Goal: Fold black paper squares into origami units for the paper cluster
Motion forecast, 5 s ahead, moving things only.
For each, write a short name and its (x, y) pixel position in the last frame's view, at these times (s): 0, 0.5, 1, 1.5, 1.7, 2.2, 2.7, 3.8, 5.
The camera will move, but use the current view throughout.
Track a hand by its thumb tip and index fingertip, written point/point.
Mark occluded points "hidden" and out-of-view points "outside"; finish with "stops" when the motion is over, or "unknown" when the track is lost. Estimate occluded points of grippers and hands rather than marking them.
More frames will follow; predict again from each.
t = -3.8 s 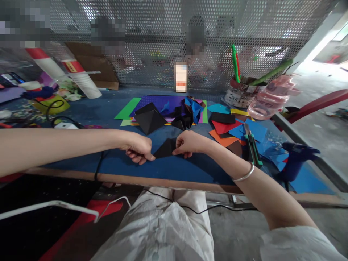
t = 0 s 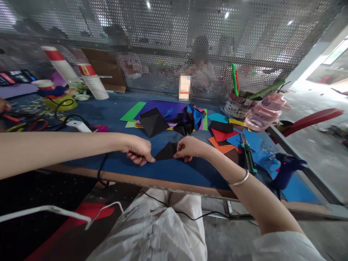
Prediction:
black paper square: (166, 152) (168, 151) (170, 148) (175, 149) (174, 149) (171, 148) (173, 151) (163, 147) (158, 153)
left hand: (159, 164)/(139, 165) (160, 154)/(157, 159) (160, 158)/(170, 161) (159, 159)/(171, 162) (158, 159)/(169, 163) (158, 158)/(164, 165) (157, 159)/(164, 165) (160, 137)/(163, 135) (154, 146)/(169, 142)
right hand: (173, 158)/(179, 157) (173, 158)/(179, 156) (172, 162)/(177, 155) (179, 160)/(187, 156) (177, 161)/(183, 157) (170, 163)/(179, 156) (183, 160)/(191, 156) (171, 148)/(167, 143) (161, 149)/(153, 143)

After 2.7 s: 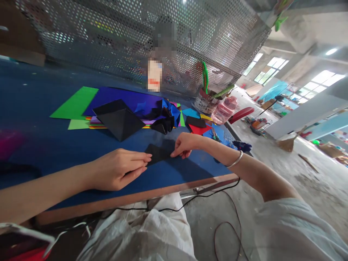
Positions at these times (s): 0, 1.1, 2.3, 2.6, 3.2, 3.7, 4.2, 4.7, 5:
black paper square: (158, 154) (145, 152) (143, 162) (143, 163) (141, 160) (141, 158) (138, 167) (138, 158) (139, 160)
left hand: (141, 168)/(150, 173) (143, 141)/(142, 137) (140, 155)/(152, 145) (143, 154)/(152, 145) (145, 148)/(147, 141) (141, 145)/(146, 141) (144, 160)/(149, 148) (135, 152)/(139, 142) (131, 153)/(136, 154)
right hand: (168, 161)/(178, 156) (154, 151)/(148, 146) (146, 155)/(136, 150) (143, 158)/(139, 152) (143, 157)/(142, 146) (143, 157)/(144, 145) (140, 171)/(141, 158) (150, 161)/(147, 161) (154, 158)/(153, 162)

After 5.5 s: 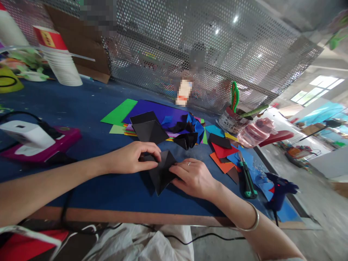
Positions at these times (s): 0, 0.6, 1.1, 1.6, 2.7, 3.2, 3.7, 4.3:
black paper square: (162, 172) (165, 167) (165, 167) (168, 159) (172, 165) (167, 159) stops
left hand: (157, 164)/(158, 166) (157, 175)/(165, 174) (149, 170)/(162, 173) (157, 165)/(166, 133) (157, 174)/(171, 163) (154, 160)/(160, 168) (149, 162)/(158, 170) (157, 165)/(162, 172)
right hand: (170, 178)/(169, 174) (172, 174)/(169, 173) (175, 171)/(170, 173) (183, 161)/(175, 166) (181, 164)/(176, 170) (179, 165)/(175, 173) (178, 166)/(174, 169) (172, 170)/(172, 172)

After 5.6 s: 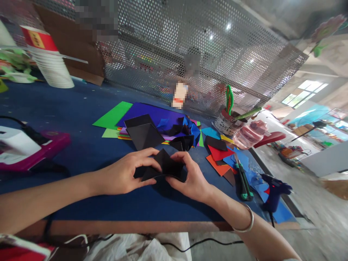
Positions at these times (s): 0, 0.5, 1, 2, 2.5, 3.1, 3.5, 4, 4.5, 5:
black paper square: (164, 165) (161, 170) (161, 176) (165, 177) (163, 172) (165, 166) (166, 165) (165, 166) (166, 166) (165, 170)
left hand: (156, 178)/(162, 171) (148, 178)/(159, 180) (152, 171)/(153, 164) (154, 175)/(161, 176) (159, 172)/(157, 174) (162, 166)/(160, 160) (165, 165)/(160, 166) (166, 165)/(158, 168) (167, 165)/(158, 168) (163, 168)/(148, 177)
right hand: (167, 178)/(169, 161) (172, 179)/(167, 184) (168, 173)/(173, 176) (163, 184)/(175, 173) (164, 175)/(175, 174) (169, 168)/(171, 171) (171, 166)/(173, 171) (171, 165)/(174, 172) stops

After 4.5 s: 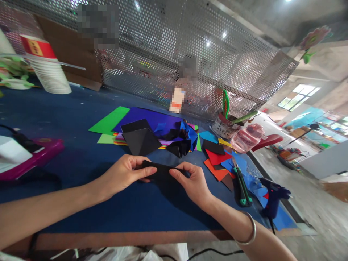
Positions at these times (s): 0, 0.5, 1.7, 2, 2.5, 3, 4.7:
black paper square: (163, 173) (162, 177) (160, 181) (162, 181) (162, 181) (161, 181) (158, 179)
left hand: (163, 171)/(155, 174) (159, 174)/(144, 185) (152, 175)/(153, 172) (148, 191)/(163, 189) (156, 198)/(162, 189) (156, 199)/(162, 190) (154, 212)/(158, 200)
right hand: (169, 170)/(172, 178) (169, 172)/(172, 179) (169, 178)/(170, 180) (169, 177)/(170, 180) (169, 178)/(173, 180) (169, 178)/(172, 179) (162, 191)/(165, 186)

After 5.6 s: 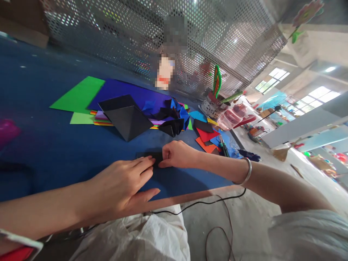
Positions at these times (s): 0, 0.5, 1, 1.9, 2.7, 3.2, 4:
black paper square: (156, 158) (155, 158) (158, 159) (161, 159) (156, 159) (157, 159) (145, 158)
left hand: (155, 187)/(154, 175) (153, 187)/(155, 174) (154, 188)/(155, 173) (155, 188)/(155, 175) (150, 180)/(153, 173) (154, 161)/(147, 167) (136, 164)/(129, 161)
right hand: (159, 167)/(166, 165) (156, 170)/(165, 169) (162, 170)/(170, 169) (177, 168)/(185, 165) (157, 172)/(167, 168) (155, 171)/(168, 167) (153, 172)/(166, 168)

